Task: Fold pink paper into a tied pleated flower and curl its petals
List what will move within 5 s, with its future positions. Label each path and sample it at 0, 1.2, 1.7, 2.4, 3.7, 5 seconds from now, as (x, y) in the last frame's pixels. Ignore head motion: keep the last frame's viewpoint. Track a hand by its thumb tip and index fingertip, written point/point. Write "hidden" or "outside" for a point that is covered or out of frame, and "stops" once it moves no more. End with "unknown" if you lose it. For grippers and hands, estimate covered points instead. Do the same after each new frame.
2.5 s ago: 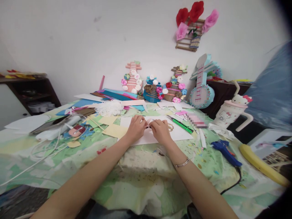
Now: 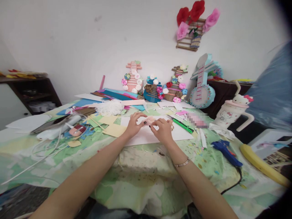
pink pleated paper flower: (149, 121) (146, 127) (148, 128) (149, 131) stops
thin wooden skewer: hidden (148, 126) (147, 126) (150, 128) (154, 132) (147, 122)
left hand: (146, 122)/(147, 118) (147, 124)/(146, 124) (146, 126)/(146, 124) (149, 127)/(149, 127) (151, 132)/(149, 130) (149, 129)/(150, 124)
right hand: (151, 125)/(152, 126) (152, 124)/(152, 127) (157, 122)/(154, 124) (156, 124)/(155, 121) (150, 128)/(152, 130) (154, 124)/(153, 123)

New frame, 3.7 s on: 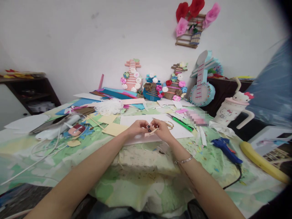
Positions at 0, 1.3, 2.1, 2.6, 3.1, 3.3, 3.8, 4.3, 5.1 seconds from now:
thin wooden skewer: (153, 131) (146, 121) (146, 122) stops
left hand: (151, 131)/(149, 129) (148, 128)/(149, 123) (148, 127)/(149, 121) (148, 127)/(148, 122) (148, 123)/(148, 122) (148, 122)/(148, 123) (148, 124)/(149, 123) stops
right hand: (150, 127)/(151, 128) (153, 122)/(152, 121) (154, 122)/(154, 124) (155, 123)/(151, 124) (155, 124)/(150, 124) (154, 123)/(150, 123) (154, 123)/(151, 123) (154, 123)/(153, 125) (154, 124)/(153, 125)

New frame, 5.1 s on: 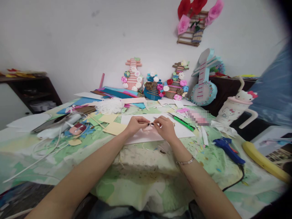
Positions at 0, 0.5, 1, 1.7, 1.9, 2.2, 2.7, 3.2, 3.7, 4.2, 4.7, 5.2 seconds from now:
pink pleated paper flower: (148, 128) (148, 128) (149, 128) (150, 128) (150, 129) (150, 129) (150, 129) (150, 127) (150, 126) (150, 124) (150, 123) (150, 120)

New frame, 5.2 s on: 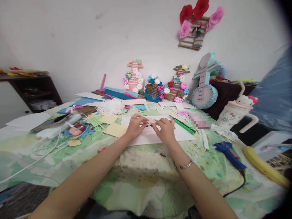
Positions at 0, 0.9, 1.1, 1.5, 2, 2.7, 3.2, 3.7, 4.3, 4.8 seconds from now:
pink pleated paper flower: (151, 122) (151, 119) (151, 121) (153, 130) (153, 132) (152, 131) (152, 130) (152, 128) (152, 122) (152, 123)
left hand: (147, 124)/(149, 121) (148, 123)/(148, 124) (149, 125)/(149, 125) (152, 130)/(150, 129) (151, 132)/(151, 129) (150, 129)/(150, 128) (149, 128)/(150, 128) (150, 127)/(150, 128) stops
right hand: (153, 124)/(155, 126) (154, 124)/(156, 126) (153, 124)/(158, 128) (155, 124)/(161, 131) (155, 125)/(163, 132) (154, 124)/(161, 129) (154, 124)/(160, 128) (154, 123)/(159, 127) stops

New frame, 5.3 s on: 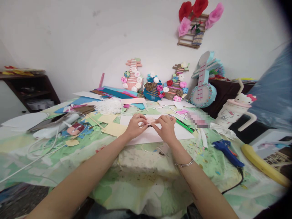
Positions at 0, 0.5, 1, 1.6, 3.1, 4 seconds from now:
pink pleated paper flower: (151, 122) (151, 122) (150, 121) (149, 121) (149, 113) (148, 113)
thin wooden skewer: (151, 123) (151, 123) (157, 121) (155, 117) (147, 111) (146, 111)
right hand: (152, 124)/(156, 124) (152, 124)/(155, 124) (161, 120)/(161, 116) (161, 114)/(161, 113) (153, 105)/(152, 105) (153, 105)/(153, 105)

